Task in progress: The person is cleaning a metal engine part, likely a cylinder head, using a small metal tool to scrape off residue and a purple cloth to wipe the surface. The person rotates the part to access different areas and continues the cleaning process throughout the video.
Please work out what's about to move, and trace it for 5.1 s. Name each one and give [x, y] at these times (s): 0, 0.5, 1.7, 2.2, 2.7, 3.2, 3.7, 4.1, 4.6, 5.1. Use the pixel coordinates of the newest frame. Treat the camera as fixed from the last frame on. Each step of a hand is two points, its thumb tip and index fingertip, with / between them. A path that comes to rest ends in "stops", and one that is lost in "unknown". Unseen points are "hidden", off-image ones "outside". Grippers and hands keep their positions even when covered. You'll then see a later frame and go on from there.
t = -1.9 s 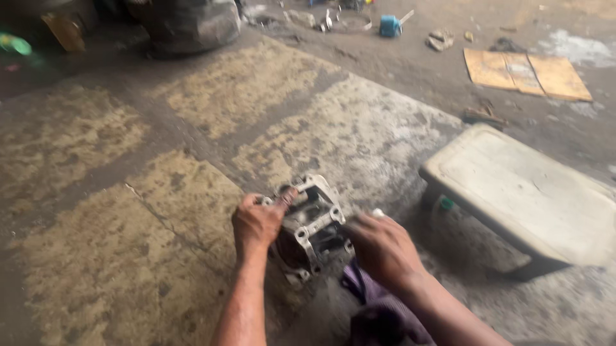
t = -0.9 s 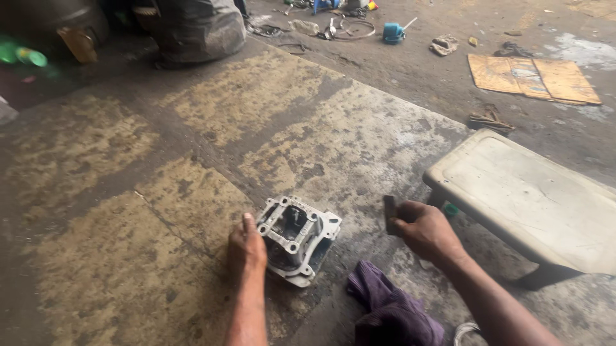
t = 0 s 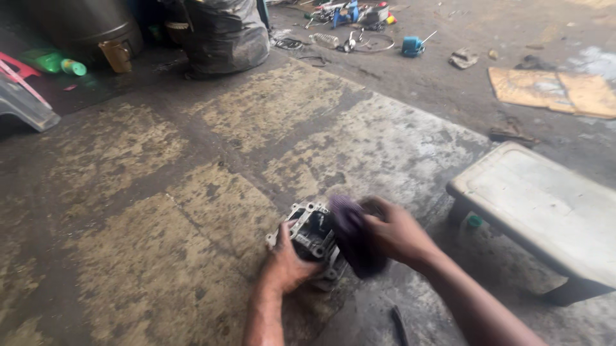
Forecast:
metal cylinder head: [310, 242] [315, 247] [318, 240] [317, 247] [327, 258] stops
purple cloth: [356, 235] [387, 271] [350, 271] [351, 258] outside stops
small flat metal scraper: hidden hidden hidden hidden [393, 286] [356, 250] [357, 256] stops
left hand: [327, 264]/[293, 221] [323, 269]/[296, 216] [326, 251]/[298, 221] [335, 259]/[298, 223] [320, 277]/[316, 212] [341, 272]/[326, 219] [341, 267]/[329, 219] [347, 267]/[330, 212] stops
right hand: [368, 218]/[362, 212] [376, 247]/[373, 247] [337, 284]/[343, 269] [340, 271]/[359, 236] [403, 306]/[378, 289] [366, 246]/[371, 260] [364, 261]/[362, 266] [369, 258]/[371, 269] [366, 255]/[372, 269] [365, 248]/[368, 266]

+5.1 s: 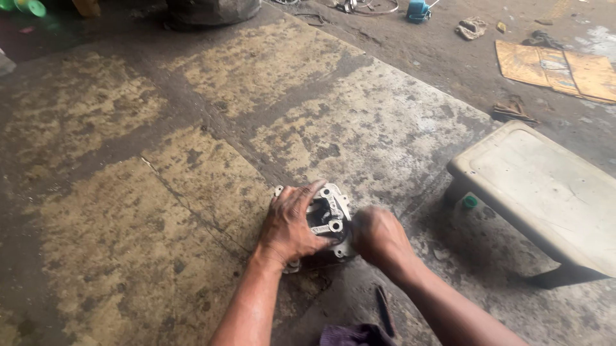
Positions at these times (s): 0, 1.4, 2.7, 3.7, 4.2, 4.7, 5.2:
small flat metal scraper: [352, 227] [343, 215] [349, 227] [347, 226] [343, 230] [351, 235] [350, 221]
left hand: [338, 241]/[322, 179] [337, 241]/[322, 176] [334, 244]/[319, 174] [329, 249]/[328, 173] [329, 249]/[324, 175] [327, 254]/[324, 177] [338, 255]/[317, 184]
right hand: [356, 219]/[359, 238] [347, 227]/[356, 231] [350, 237]/[360, 247] [350, 227]/[357, 242] [350, 236]/[349, 243] [349, 247]/[353, 249] [355, 215]/[360, 227]

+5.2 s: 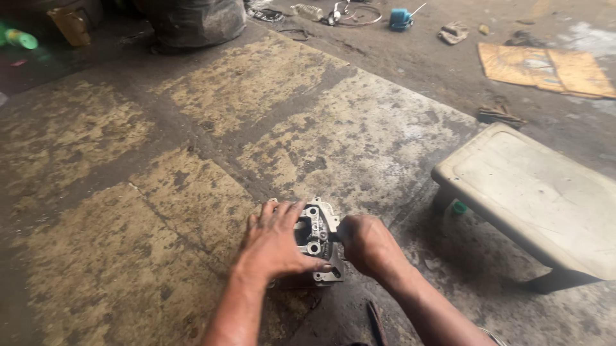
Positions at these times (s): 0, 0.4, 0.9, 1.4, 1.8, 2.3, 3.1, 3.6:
metal cylinder head: [309, 241] [307, 238] [305, 237] [305, 241] [306, 239] [296, 243] [302, 243] [303, 239]
small flat metal scraper: [335, 236] [330, 243] [331, 244] [332, 234] [333, 246] [358, 268] [339, 231] [333, 236]
left hand: [324, 273]/[300, 201] [319, 269]/[298, 199] [318, 267]/[303, 198] [309, 263]/[303, 197] [306, 260]/[305, 197] [323, 243]/[281, 194] [313, 263]/[286, 192] [325, 261]/[281, 193]
right hand: [339, 230]/[346, 243] [340, 242]/[331, 248] [342, 249]/[336, 261] [337, 228]/[348, 241] [331, 254]/[337, 254] [359, 272]/[355, 269] [341, 232]/[341, 236] [338, 233]/[334, 233]

